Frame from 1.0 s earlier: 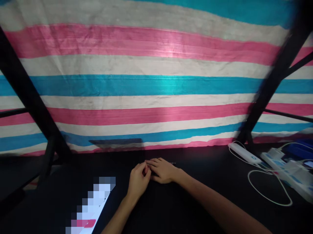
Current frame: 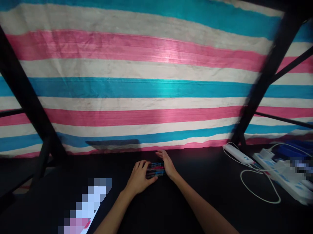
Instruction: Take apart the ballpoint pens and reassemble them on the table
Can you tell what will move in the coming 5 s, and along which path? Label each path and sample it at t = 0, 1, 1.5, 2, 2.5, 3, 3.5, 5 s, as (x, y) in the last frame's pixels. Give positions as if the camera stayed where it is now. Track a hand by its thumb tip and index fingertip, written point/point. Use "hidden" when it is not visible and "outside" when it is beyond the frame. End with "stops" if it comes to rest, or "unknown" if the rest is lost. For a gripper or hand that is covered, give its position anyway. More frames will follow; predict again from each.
black and grey ballpoint pen: (156, 174) (153, 176) (153, 176) (153, 176) (157, 176) (159, 172) (156, 170) (160, 167)
left hand: (156, 177)/(153, 164) (133, 163)/(130, 171) (134, 165)/(130, 172) (142, 168)/(139, 171) (153, 179)/(155, 178) (157, 176)/(158, 177) (154, 171)/(151, 168) (152, 171)/(150, 166)

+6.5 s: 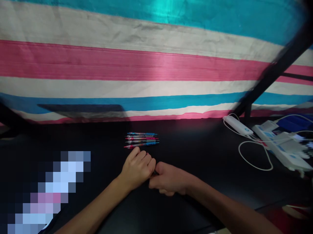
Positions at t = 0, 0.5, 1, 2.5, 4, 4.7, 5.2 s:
black and grey ballpoint pen: (155, 172) (153, 159) (153, 145) (148, 177) (148, 174) (158, 170) (137, 171)
left hand: (152, 158)/(149, 168) (149, 160)/(149, 157) (144, 148)/(146, 146) (138, 180)/(135, 178) (138, 177)/(139, 173) (135, 177)/(135, 173) (132, 174)/(132, 170)
right hand: (151, 189)/(160, 183) (157, 162)/(157, 162) (161, 146)/(161, 146) (164, 174)/(163, 176) (165, 171)/(165, 169) (172, 169)/(174, 166) (184, 162)/(185, 161)

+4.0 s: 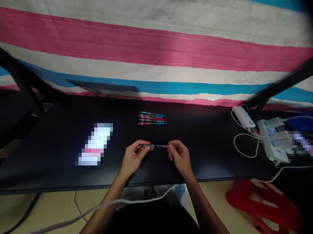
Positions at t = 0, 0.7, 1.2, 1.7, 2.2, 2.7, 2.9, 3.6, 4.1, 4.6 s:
black and grey ballpoint pen: (157, 146) (164, 144) (149, 143) (149, 144) (150, 144) (149, 143) (148, 143) (148, 143) (157, 146) (157, 147)
left hand: (151, 147)/(150, 144) (148, 147)/(148, 144) (146, 144)/(146, 141) (146, 145)/(145, 142) (145, 144)/(145, 142) (144, 144)/(144, 141) (144, 144)/(144, 141) (145, 144)/(145, 141) (149, 148)/(149, 144) (150, 151)/(150, 148)
right hand: (170, 146)/(169, 145) (175, 146)/(177, 144) (185, 142)/(186, 141) (181, 148)/(186, 139) (185, 143)/(190, 138) (184, 146)/(187, 139) (184, 146)/(186, 139) (181, 146)/(184, 139) (164, 148)/(167, 141) (165, 147)/(166, 142)

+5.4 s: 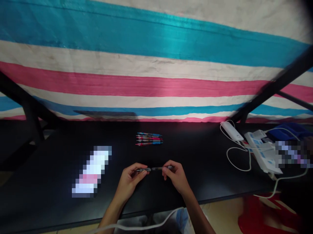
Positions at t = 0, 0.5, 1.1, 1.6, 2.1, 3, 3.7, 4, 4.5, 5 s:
black and grey ballpoint pen: (155, 169) (154, 168) (155, 168) (157, 171) (158, 167) (157, 167) (186, 152) stops
left hand: (147, 171)/(147, 168) (147, 171)/(147, 168) (147, 171)/(147, 168) (149, 175)/(150, 175) (147, 169)/(151, 174) (146, 170)/(148, 168) (145, 178)/(146, 177) stops
right hand: (161, 169)/(162, 168) (162, 170)/(163, 169) (161, 170)/(162, 173) (163, 166)/(162, 170) (168, 163)/(164, 163) (170, 164)/(165, 164) (196, 131)/(194, 144) (191, 129)/(192, 141) (190, 130)/(192, 143) (190, 132)/(192, 144)

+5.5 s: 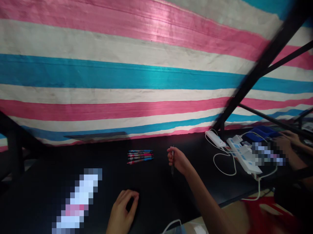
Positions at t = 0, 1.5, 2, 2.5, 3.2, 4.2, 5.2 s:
pink pen with blue grip: (140, 161) (140, 161) (140, 161) (141, 162) (135, 178) (153, 192) (154, 196)
left hand: (139, 198)/(140, 198) (135, 169)/(134, 162) (133, 168)/(132, 161) (139, 171)/(143, 163) (138, 179)/(137, 175) (151, 192)/(149, 188) (144, 197)/(144, 192)

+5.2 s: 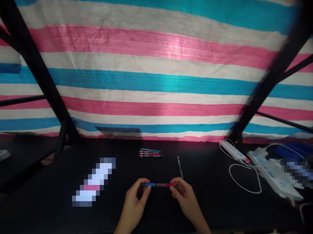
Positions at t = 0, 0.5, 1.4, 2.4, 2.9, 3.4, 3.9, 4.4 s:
pink pen with blue grip: (159, 185) (159, 182) (157, 155) (156, 167) (155, 167) (158, 157) stops
left hand: (150, 187)/(150, 184) (149, 182)/(150, 179) (148, 157)/(147, 153) (151, 164)/(149, 165) (146, 165)/(146, 168) (148, 157)/(149, 157) (148, 156)/(149, 154) (148, 155)/(149, 152)
right hand: (171, 187)/(170, 186) (171, 179)/(170, 183) (167, 158)/(168, 154) (162, 168)/(157, 172) (157, 170)/(153, 167) (167, 156)/(165, 155) (166, 156)/(164, 160) (166, 158)/(167, 154)

